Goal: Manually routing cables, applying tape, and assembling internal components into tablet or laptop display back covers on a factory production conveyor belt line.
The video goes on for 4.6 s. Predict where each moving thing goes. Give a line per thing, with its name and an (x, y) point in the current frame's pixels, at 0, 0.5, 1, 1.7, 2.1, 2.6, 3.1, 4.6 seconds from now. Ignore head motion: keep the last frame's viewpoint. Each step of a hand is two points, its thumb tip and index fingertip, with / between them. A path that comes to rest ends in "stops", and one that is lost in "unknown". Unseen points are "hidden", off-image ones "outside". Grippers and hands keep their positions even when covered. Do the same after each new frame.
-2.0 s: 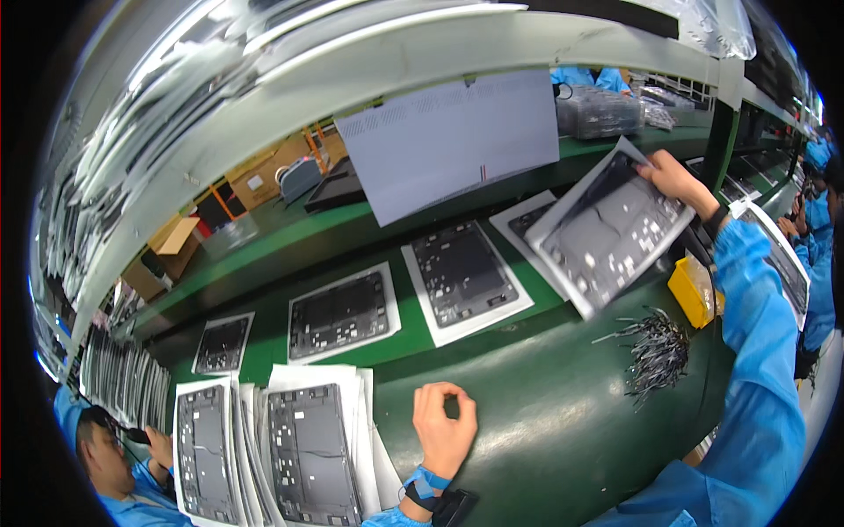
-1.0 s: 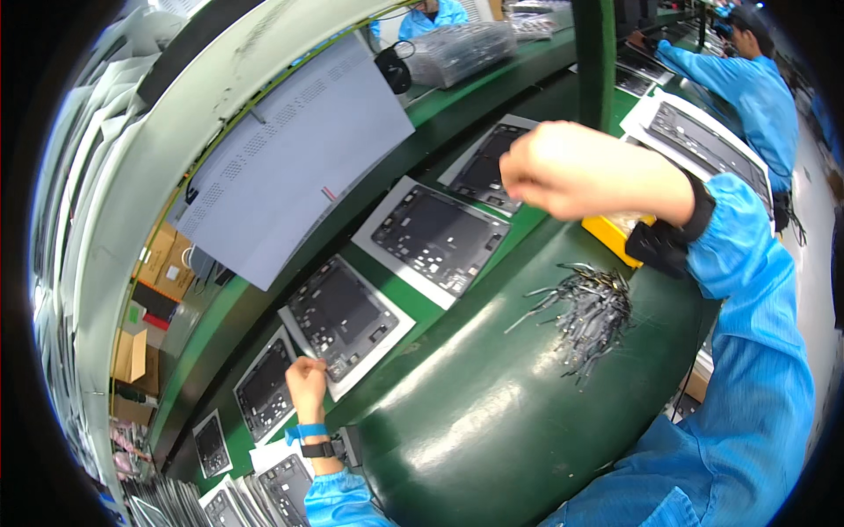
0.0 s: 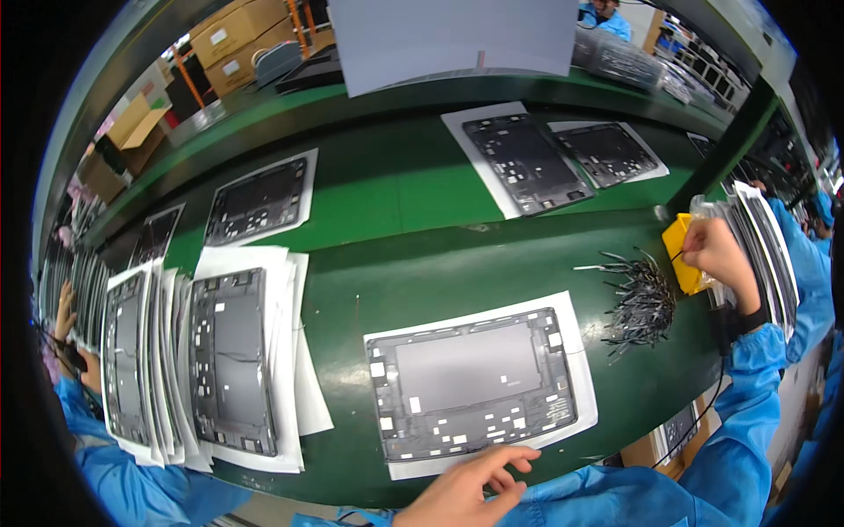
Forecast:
dark tablet back cover on white sheet: (471, 385) (471, 385) (471, 385) (471, 385) (471, 385) (471, 385) (471, 385) (604, 336)
thin black flex cable: (678, 254) (483, 340) (465, 349) (470, 350) (508, 340) (520, 353) (527, 361) (570, 346)
left hand: (514, 486)/(532, 449) (465, 318)/(468, 312) (460, 333)/(463, 323) (478, 327)/(471, 305) (497, 323)/(489, 304) (488, 332)/(493, 324) (504, 331)/(506, 326) (511, 344)/(507, 329)
right hand: (690, 256)/(687, 249) (511, 358)/(496, 353) (485, 353)/(471, 347) (494, 341)/(495, 325) (512, 333)/(515, 323) (528, 343)/(534, 339) (540, 336)/(551, 334) (594, 330)/(601, 320)

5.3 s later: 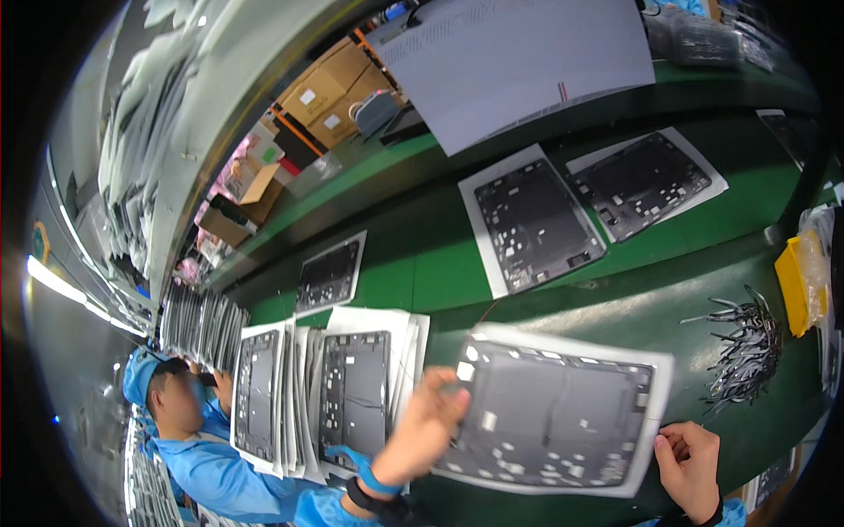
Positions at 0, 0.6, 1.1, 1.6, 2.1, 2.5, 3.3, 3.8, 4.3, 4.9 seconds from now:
dark tablet back cover on white sheet: (554, 415) (391, 255) (391, 263) stops
dark tablet back cover on white sheet: (537, 224) (537, 224) (537, 224) (537, 224) (518, 217) (506, 211) (667, 438) stops
thin black flex cable: hidden hidden hidden hidden hidden hidden (732, 371) (634, 436) (646, 404) (658, 408)
left hand: (461, 386)/(460, 376) (333, 244)/(317, 235) (461, 266)/(452, 284) (458, 264)/(455, 257) (483, 257)/(477, 260) (458, 242)/(458, 232) (658, 494)/(671, 486) (586, 372)/(585, 380) (623, 400)/(632, 387) (643, 385)/(647, 378)
right hand: (661, 439)/(666, 438) (662, 434)/(666, 437) (701, 427)/(704, 426) (807, 283)/(802, 277) (780, 309)/(778, 295) (795, 293)/(792, 280) (740, 360)/(736, 357) (644, 440)/(646, 428) (655, 405)/(651, 399) (680, 395)/(673, 374)

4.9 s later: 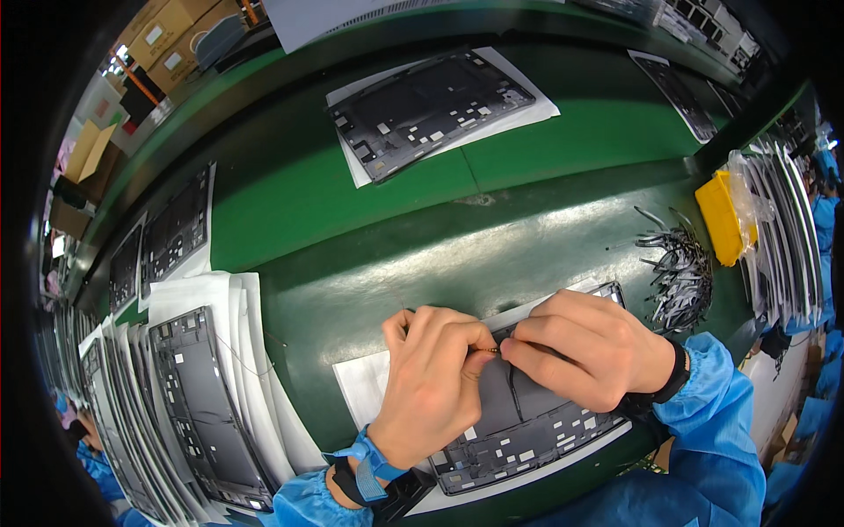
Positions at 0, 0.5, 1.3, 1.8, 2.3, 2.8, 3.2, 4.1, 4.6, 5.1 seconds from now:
dark tablet back cover on white sheet: (517, 402) (517, 402) (517, 402) (517, 402) (517, 402) (517, 402) (517, 402) (511, 246) (550, 87) (557, 87)
thin black flex cable: (510, 379) (531, 369) (542, 356) (547, 355) (555, 350) (563, 348) (573, 345) (543, 208) hidden hidden
left hand: (482, 352)/(486, 344) (478, 355)/(489, 347) (498, 354)/(521, 334) (513, 354)/(533, 326) (534, 322)/(536, 322) (544, 319)/(541, 321) (455, 413)/(422, 407) (481, 231)/(465, 226) (504, 77)/(506, 81) (530, 72)/(516, 77)
right hand: (539, 364)/(522, 341) (547, 334)/(552, 329) (558, 322)/(570, 319) (559, 314)/(572, 309) (567, 310)/(582, 305) (570, 309)/(585, 303) (658, 313)/(664, 312) unknown

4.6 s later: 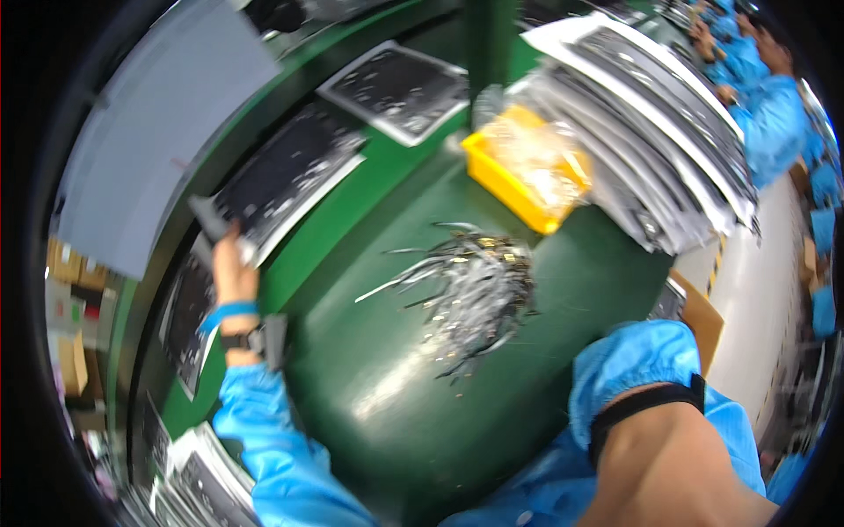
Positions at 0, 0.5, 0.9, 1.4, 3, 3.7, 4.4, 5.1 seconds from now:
dark tablet back cover on white sheet: (283, 171) (276, 181) (250, 225) stops
dark tablet back cover on white sheet: (396, 90) (396, 90) (396, 90) (396, 90) (361, 127) (341, 444) (365, 420) (365, 420)
left hand: (224, 229)/(229, 228) (228, 218)/(232, 219) (234, 197)/(229, 187) (356, 129)/(341, 145) (321, 164)/(308, 150) (341, 524)/(337, 509) (323, 513)/(314, 497) (319, 502)/(307, 481)

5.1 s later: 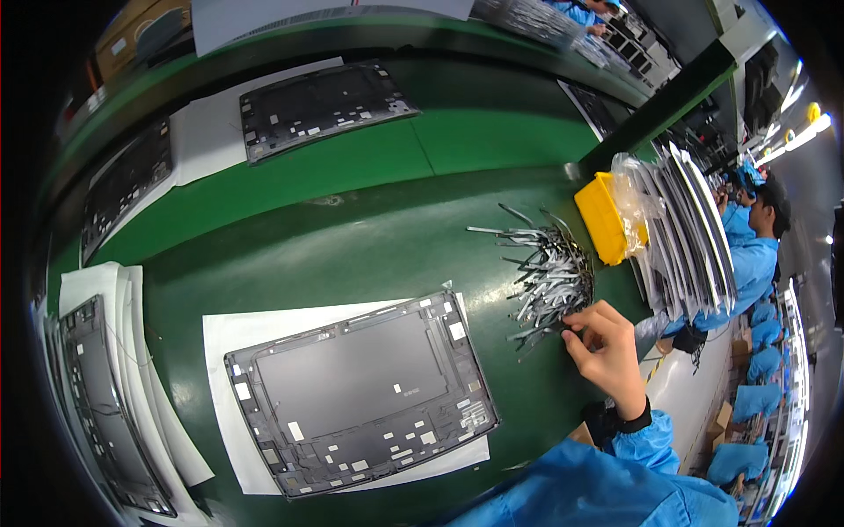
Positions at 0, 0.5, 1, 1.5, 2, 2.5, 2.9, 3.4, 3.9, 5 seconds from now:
dark tablet back cover on white sheet: (363, 395) (363, 395) (363, 395) (410, 403) (434, 403) stops
thin black flex cable: (561, 325) (616, 301) (593, 306) (402, 301) (432, 349) (446, 336) (446, 324) (444, 344) (458, 343) (463, 351)
left hand: (228, 499)/(215, 458) (221, 489)/(212, 443) (267, 503)/(224, 461) (333, 427)/(302, 400) (368, 343)/(367, 335) (361, 335)/(369, 325) (359, 329)/(367, 321) (370, 345)/(379, 334) (347, 342)/(358, 325) (369, 354)/(388, 324)
right hand: (570, 337)/(568, 323) (614, 301)/(615, 297) (568, 303)/(570, 294) (406, 331)/(397, 318) (415, 310)/(406, 293) (425, 319)/(418, 307) (423, 316)/(417, 305) (414, 327)/(404, 318) (418, 324)/(413, 312) (435, 325)/(433, 316)

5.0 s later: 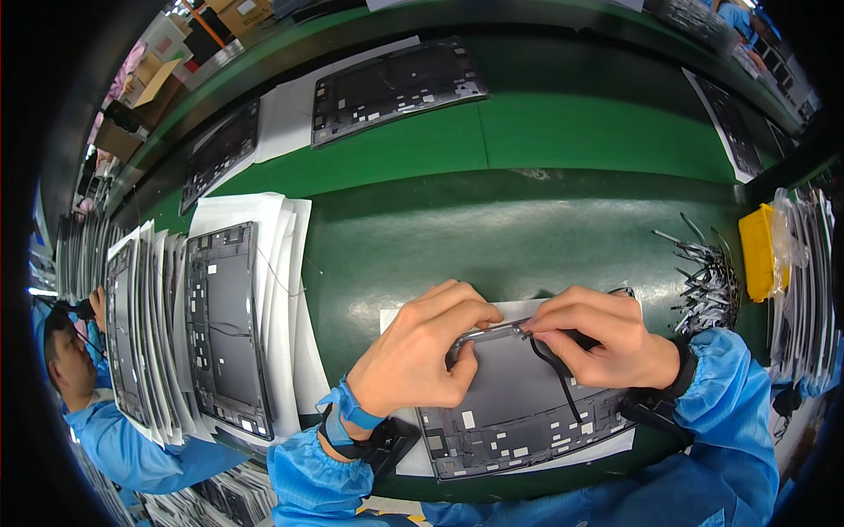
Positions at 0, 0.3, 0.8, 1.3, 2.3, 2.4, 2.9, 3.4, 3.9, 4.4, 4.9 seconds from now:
thin black flex cable: (559, 372) (558, 367) (548, 378) (550, 365) (527, 376) (527, 376) (543, 352) (548, 338) (558, 336) (563, 346) (552, 360)
left hand: (465, 344)/(493, 320) (470, 343)/(498, 321) (455, 295)/(467, 286) (496, 330)/(514, 312) (534, 338)/(541, 323) (528, 332)/(535, 318) (520, 325)/(533, 315) (533, 339)/(545, 326) (548, 355)/(554, 341) (552, 353)/(558, 342) (511, 309)/(516, 306)
right hand: (542, 333)/(541, 325) (548, 332)/(545, 326) (552, 331)/(551, 322) (552, 326)/(553, 316) (553, 328)/(555, 316) (558, 328)/(561, 319) (561, 358)/(566, 350) (557, 343)/(560, 331) (564, 334)/(572, 324) (573, 346)/(580, 338) (558, 330)/(563, 323)

